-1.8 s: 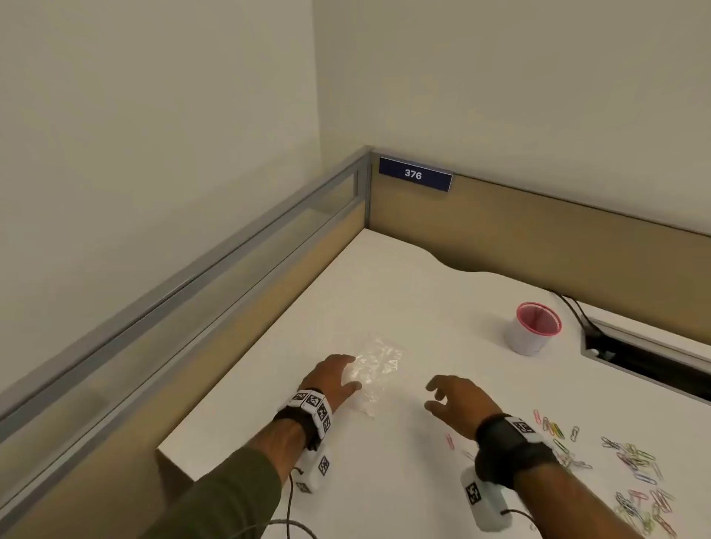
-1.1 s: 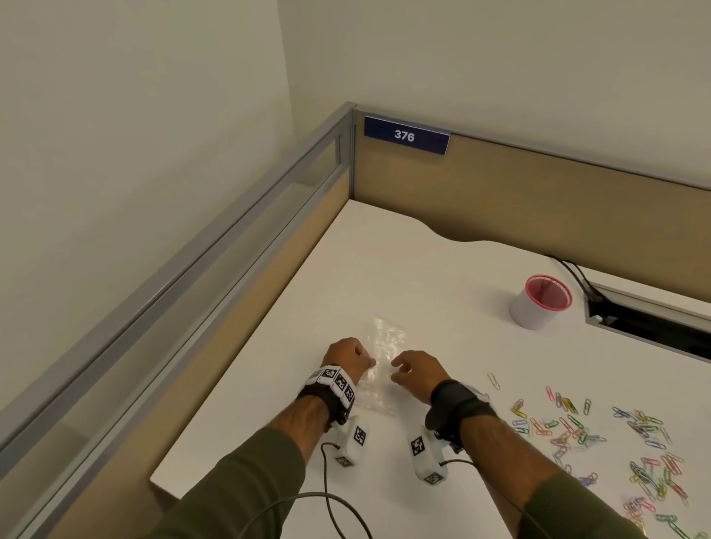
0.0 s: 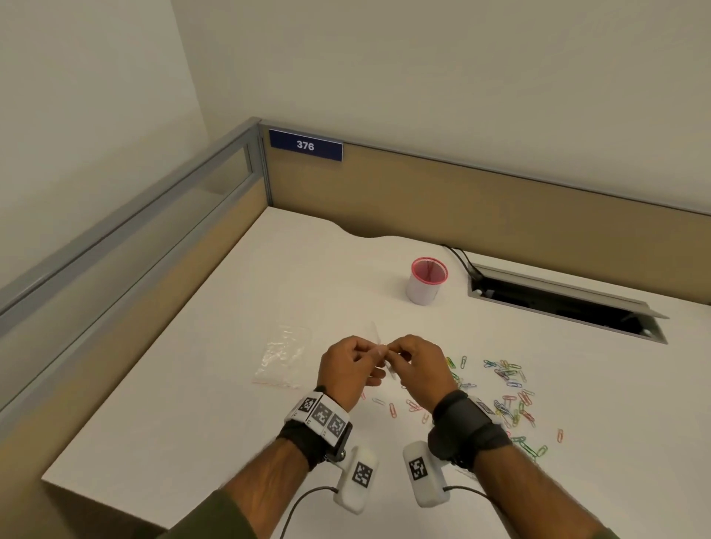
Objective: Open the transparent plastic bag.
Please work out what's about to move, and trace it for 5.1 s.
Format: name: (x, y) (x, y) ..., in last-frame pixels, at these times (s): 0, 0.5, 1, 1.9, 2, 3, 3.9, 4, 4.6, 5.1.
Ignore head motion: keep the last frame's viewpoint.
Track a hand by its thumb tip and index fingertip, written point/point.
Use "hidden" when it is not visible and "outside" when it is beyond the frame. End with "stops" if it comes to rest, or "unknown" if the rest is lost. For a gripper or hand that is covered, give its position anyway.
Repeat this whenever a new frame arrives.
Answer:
transparent plastic bag: (380, 347) (412, 355) (411, 350) (406, 352) (406, 352) (410, 342) (406, 357) (405, 362) (401, 358) (406, 368)
left hand: (380, 345)/(377, 352) (408, 359)/(410, 364) (414, 355)/(410, 365) (406, 353)/(404, 360) (406, 353)/(403, 358) (406, 357)/(410, 357) (403, 362)/(403, 373) (405, 363)/(406, 377) (403, 365)/(400, 380) (394, 377)/(379, 385)
right hand: (387, 350)/(383, 356) (414, 372)/(415, 367) (418, 361)/(419, 368) (414, 356)/(412, 364) (416, 356)/(413, 365) (411, 359)/(421, 368) (410, 365)/(414, 372) (410, 366)/(414, 373) (415, 364)/(416, 365) (426, 369)/(423, 368)

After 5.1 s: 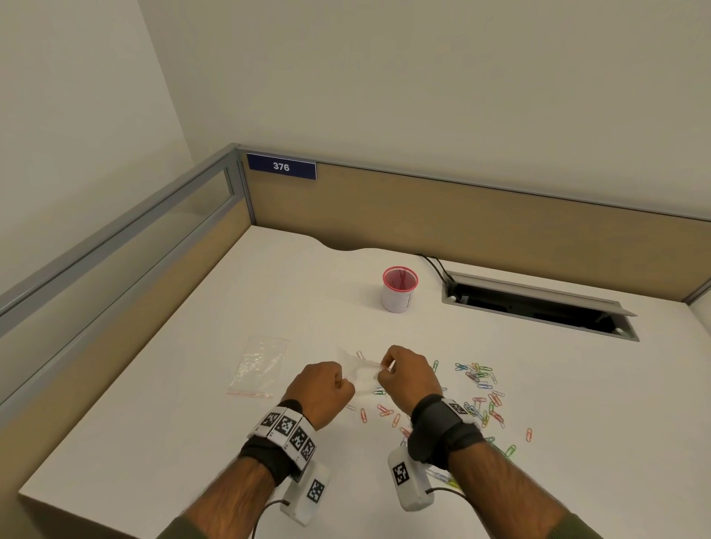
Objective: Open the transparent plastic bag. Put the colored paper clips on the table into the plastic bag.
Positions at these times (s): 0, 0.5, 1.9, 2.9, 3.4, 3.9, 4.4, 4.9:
transparent plastic bag: (363, 370) (354, 376) (343, 373) (382, 388) (370, 376) (370, 369) stops
left hand: (351, 379)/(336, 387) (369, 396)/(351, 344) (354, 382)/(350, 356) (391, 407)/(379, 373) (380, 393)/(368, 356) (379, 387)/(368, 350) (387, 386)/(373, 350) (387, 386)/(373, 351)
right hand: (383, 370)/(381, 370) (369, 368)/(361, 372) (337, 361)/(330, 367) (489, 419)/(489, 411) (465, 418)/(461, 409) (462, 418)/(458, 409) (474, 404)/(467, 400) (452, 413)/(448, 410)

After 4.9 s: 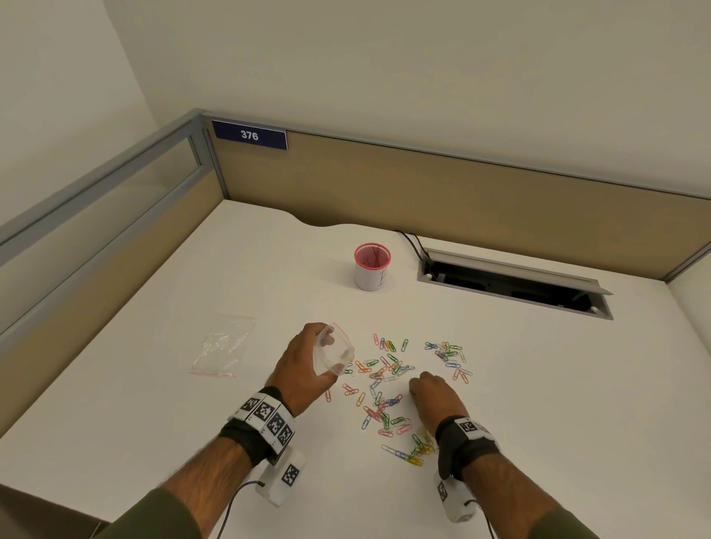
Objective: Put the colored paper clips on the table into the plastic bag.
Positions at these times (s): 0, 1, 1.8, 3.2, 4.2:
transparent plastic bag: (332, 350) (342, 348) (305, 350) (309, 348) (316, 347)
left hand: (345, 367)/(330, 331) (358, 361)/(342, 329) (316, 367)/(302, 335) (323, 366)/(307, 333) (330, 365)/(313, 330)
right hand: (415, 392)/(413, 389) (350, 326)/(346, 326) (412, 425)/(408, 416) (415, 409)/(420, 375) (412, 390)/(411, 391)

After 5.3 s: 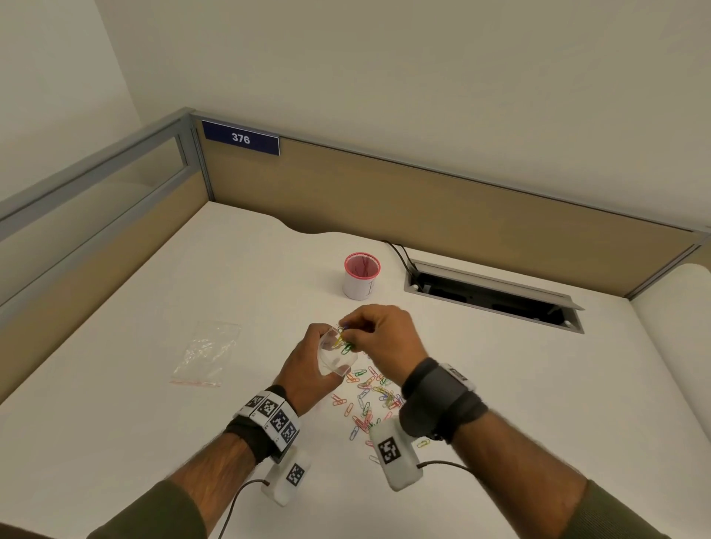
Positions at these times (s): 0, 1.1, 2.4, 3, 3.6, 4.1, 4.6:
transparent plastic bag: (336, 352) (210, 344) (246, 333) (273, 337) (293, 346) (294, 351) (290, 354)
left hand: (350, 369)/(334, 333) (228, 352)/(207, 322) (263, 342)/(247, 314) (290, 348)/(275, 318) (310, 357)/(293, 326) (311, 362)/(295, 331) (307, 366)/(290, 333)
right hand: (346, 332)/(340, 327) (307, 358)/(298, 353) (380, 370)/(363, 349) (403, 393)/(385, 362) (409, 400)/(404, 396) (399, 407)/(394, 401) (376, 421)/(370, 390)

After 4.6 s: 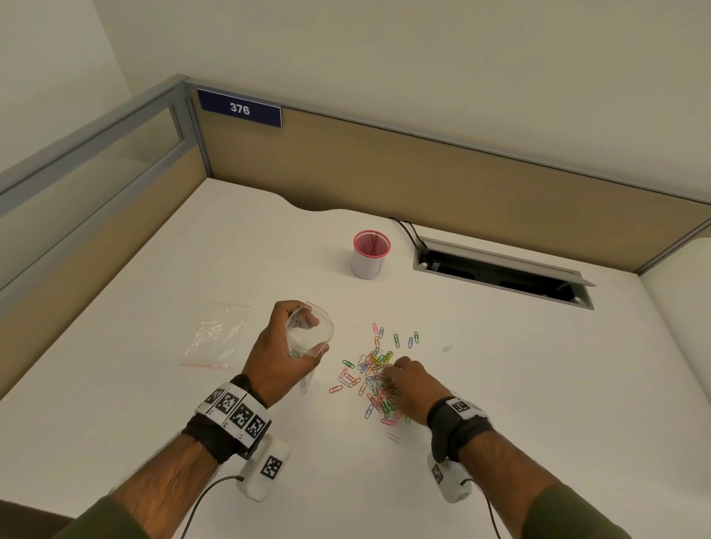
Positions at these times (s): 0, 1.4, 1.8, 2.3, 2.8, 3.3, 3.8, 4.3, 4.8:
transparent plastic bag: (308, 337) (340, 330) (352, 328) (355, 325) (324, 325) (328, 329) (332, 334) (323, 328) (304, 323)
colored paper clips: (373, 378) (382, 374) (382, 374) (382, 374) (382, 374) (388, 377) (391, 376) (391, 376) (380, 371)
left hand: (325, 348)/(307, 315) (354, 343)/(338, 309) (371, 335)/(354, 301) (370, 334)/(354, 301) (335, 334)/(319, 302) (341, 339)/(324, 306) (346, 343)/(328, 310) (337, 338)/(319, 305) (318, 332)/(299, 301)
right hand: (392, 400)/(385, 369) (410, 307)/(407, 301) (356, 303)/(351, 302) (358, 298)/(352, 299) (460, 375)/(453, 365) (417, 439)/(397, 438) (458, 391)/(451, 390) (449, 350)/(448, 340) (416, 346)/(409, 334)

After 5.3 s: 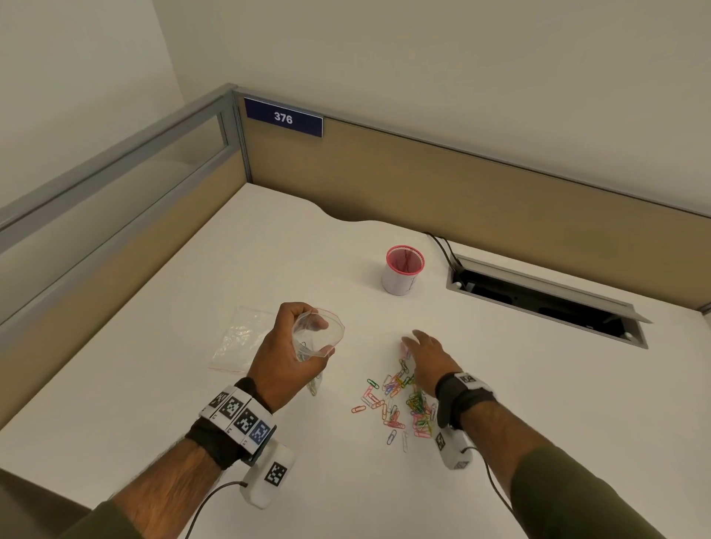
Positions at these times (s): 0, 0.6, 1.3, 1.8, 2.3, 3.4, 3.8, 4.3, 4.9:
transparent plastic bag: (317, 340) (323, 358) (334, 365) (348, 363) (361, 360) (368, 349) (345, 351) (338, 353) (334, 351)
colored paper clips: (400, 400) (403, 414) (387, 410) (395, 412) (403, 416) (403, 416) (403, 416) (386, 410) (419, 415)
left hand: (328, 352)/(311, 318) (337, 368)/(320, 332) (349, 375)/(331, 338) (358, 371)/(345, 336) (371, 369)/(363, 332) (376, 359)/(369, 307) (355, 362)/(347, 308) (351, 363)/(341, 308) (346, 362)/(337, 306)
right hand: (425, 372)/(406, 339) (431, 430)/(428, 385) (410, 414)/(399, 393) (427, 404)/(425, 405) (439, 372)/(436, 369) (400, 309)/(388, 306) (470, 386)/(460, 368) (408, 393)/(399, 377) (352, 412)/(349, 399)

